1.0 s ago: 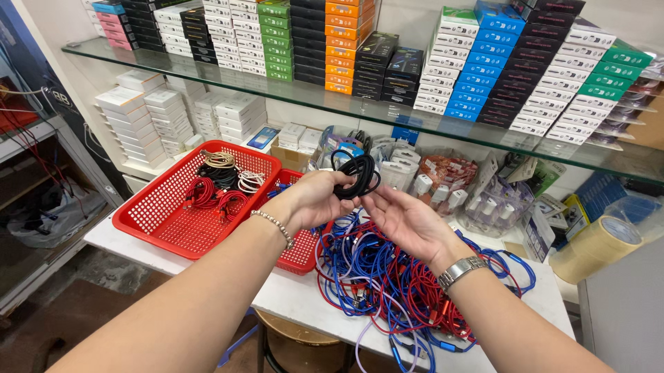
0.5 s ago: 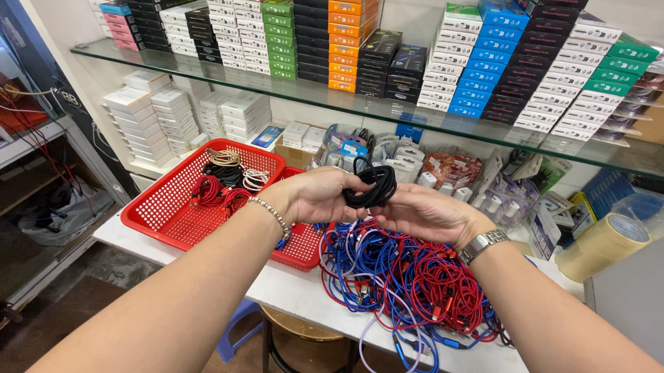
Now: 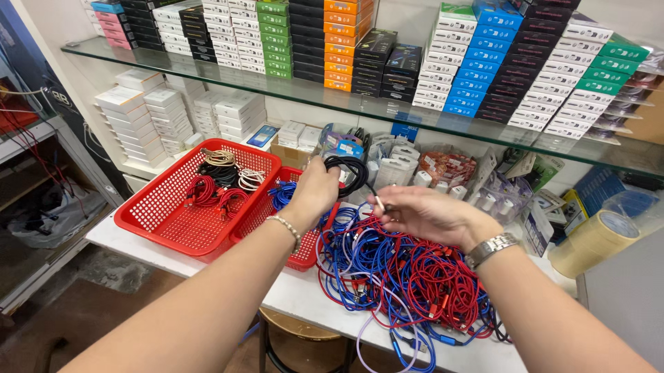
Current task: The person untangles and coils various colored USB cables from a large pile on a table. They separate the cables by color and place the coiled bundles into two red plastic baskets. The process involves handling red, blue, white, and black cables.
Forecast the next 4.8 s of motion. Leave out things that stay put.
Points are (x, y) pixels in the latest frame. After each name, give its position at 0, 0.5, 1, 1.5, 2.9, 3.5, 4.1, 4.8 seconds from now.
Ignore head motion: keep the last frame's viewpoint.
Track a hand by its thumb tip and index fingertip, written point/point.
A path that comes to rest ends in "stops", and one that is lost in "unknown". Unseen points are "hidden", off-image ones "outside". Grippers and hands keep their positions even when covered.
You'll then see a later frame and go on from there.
coiled black USB cable: (347, 174) (354, 180) (358, 186) (352, 187) (339, 184) (341, 181) (347, 199) (350, 197)
left hand: (338, 167)/(333, 170) (349, 183)/(345, 182) (347, 178)/(346, 175) (349, 167)/(344, 177) (327, 171)/(328, 188) (324, 164)/(332, 178) (349, 174)/(354, 186) (350, 177)/(351, 170)
right hand: (383, 197)/(374, 202) (368, 186)/(369, 188) (358, 193)/(361, 188) (359, 194)/(355, 190) (340, 196)/(349, 177) (378, 166)/(376, 169) (357, 186)/(349, 193) (365, 187)/(362, 187)

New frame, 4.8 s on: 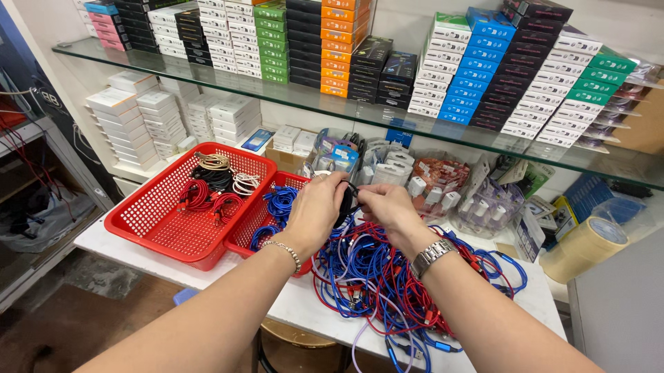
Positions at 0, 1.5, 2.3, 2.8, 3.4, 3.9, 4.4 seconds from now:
left hand: (345, 184)/(346, 177) (335, 171)/(347, 170) (322, 167)/(328, 167) (326, 171)/(336, 174) (333, 190)/(329, 186) (341, 199)/(346, 183) (355, 208)/(357, 208)
right hand: (360, 193)/(357, 193) (357, 176)/(342, 170) (360, 191)/(351, 193) (367, 182)/(360, 183) (339, 205)/(339, 206) (352, 194)/(347, 191) (349, 193)/(341, 194)

